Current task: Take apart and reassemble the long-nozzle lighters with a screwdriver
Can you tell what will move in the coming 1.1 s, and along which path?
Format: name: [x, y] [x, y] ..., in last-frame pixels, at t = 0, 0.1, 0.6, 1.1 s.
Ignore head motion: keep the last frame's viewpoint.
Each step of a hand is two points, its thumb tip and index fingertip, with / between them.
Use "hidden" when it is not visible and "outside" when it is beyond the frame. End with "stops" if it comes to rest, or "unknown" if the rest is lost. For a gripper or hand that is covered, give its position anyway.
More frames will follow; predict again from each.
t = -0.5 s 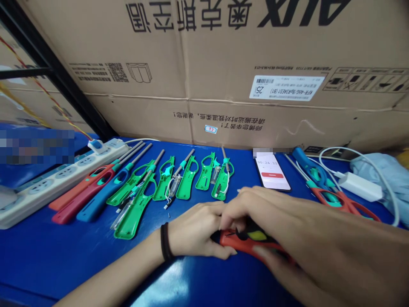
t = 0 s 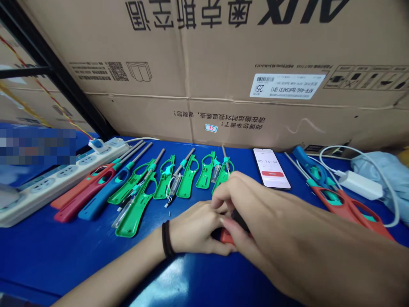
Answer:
black and yellow screwdriver: [239, 220] [240, 224] [246, 220] [250, 200]
orange-red lighter body: [230, 239] [230, 240] [250, 244] [236, 239]
right hand: [241, 215]/[217, 215] [240, 217]/[217, 219] [262, 236]/[212, 196] [232, 213]/[230, 206]

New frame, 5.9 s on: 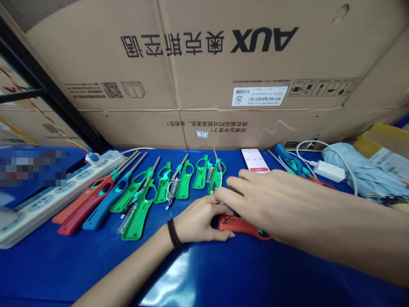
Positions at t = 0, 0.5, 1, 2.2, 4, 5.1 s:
black and yellow screwdriver: hidden hidden hidden [240, 192] [235, 190] [241, 203]
right hand: [231, 206]/[228, 209] [218, 201]/[223, 211] [228, 199]/[231, 205] [234, 207]/[236, 189] [221, 182]/[230, 175] [230, 194]/[231, 171]

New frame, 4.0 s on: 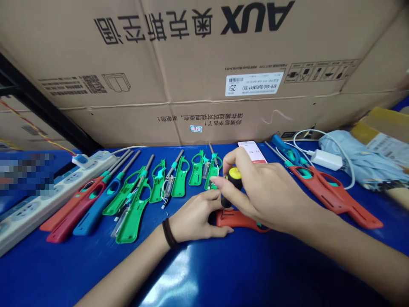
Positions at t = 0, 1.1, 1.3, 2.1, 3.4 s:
black and yellow screwdriver: [231, 185] [238, 198] [234, 203] [228, 189] [230, 191]
right hand: [216, 178]/[226, 169] [226, 190]/[226, 165] [238, 209]/[209, 148] [218, 193]/[217, 176] [209, 193]/[207, 166]

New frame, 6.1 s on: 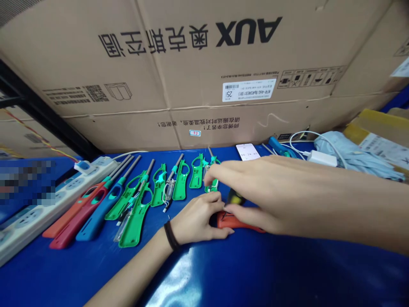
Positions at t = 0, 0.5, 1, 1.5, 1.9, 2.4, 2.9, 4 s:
black and yellow screwdriver: [235, 199] [230, 201] [224, 196] [218, 190] [229, 183] [237, 186] [236, 190] [241, 203]
orange-red lighter body: [242, 223] [243, 221] [240, 222] [237, 224] [237, 224] [237, 224] [237, 224] [245, 214]
right hand: [239, 199]/[226, 198] [226, 191]/[217, 178] [204, 199]/[194, 176] [211, 200]/[210, 170] [226, 197]/[221, 171] [221, 193]/[215, 163] [216, 196]/[214, 164] [216, 205]/[211, 169]

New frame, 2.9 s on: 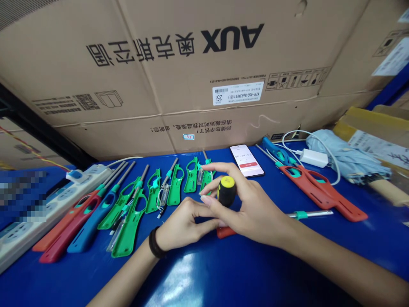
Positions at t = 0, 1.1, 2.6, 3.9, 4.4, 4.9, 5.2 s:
black and yellow screwdriver: [226, 194] [229, 206] [247, 217] [264, 196] [307, 173] [284, 181] [273, 185]
orange-red lighter body: [228, 232] [236, 217] [232, 220] [250, 226] [271, 222] [260, 197] [251, 208]
left hand: [225, 222]/[227, 229] [227, 238]/[231, 195] [221, 217]/[223, 219] [246, 252]/[243, 227] [268, 226]/[268, 229] [257, 194]/[251, 201] [258, 196]/[252, 202]
right hand: [206, 201]/[203, 169] [206, 210]/[200, 174] [239, 228]/[233, 217] [243, 204]/[244, 198] [275, 175]/[281, 186] unknown

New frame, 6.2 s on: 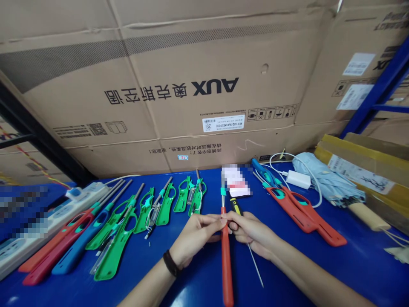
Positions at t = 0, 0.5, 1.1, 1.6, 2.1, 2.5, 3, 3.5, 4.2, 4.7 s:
black and yellow screwdriver: [240, 218] [240, 226] [239, 229] [239, 228] [243, 223] [245, 220] [239, 215] [232, 205] [233, 196] [241, 195]
orange-red lighter body: [226, 252] [215, 257] [204, 256] [204, 266] [204, 258] [198, 254] [193, 267] [195, 257] [196, 249] [195, 227]
lighter nozzle and fuel tank assembly: hidden hidden hidden hidden [213, 245] [211, 239] [211, 247] [210, 234] [211, 217] [218, 209]
left hand: [230, 220]/[236, 229] [222, 230]/[230, 241] [220, 240]/[219, 244] [221, 237]/[218, 243] [216, 216]/[212, 229] [210, 210]/[209, 224] [217, 218]/[210, 233] [212, 209]/[209, 224] [202, 202]/[201, 217] [194, 196]/[190, 211]
right hand: [222, 213]/[228, 221] [223, 218]/[227, 227] [221, 228]/[225, 233] [218, 226]/[224, 230] unknown

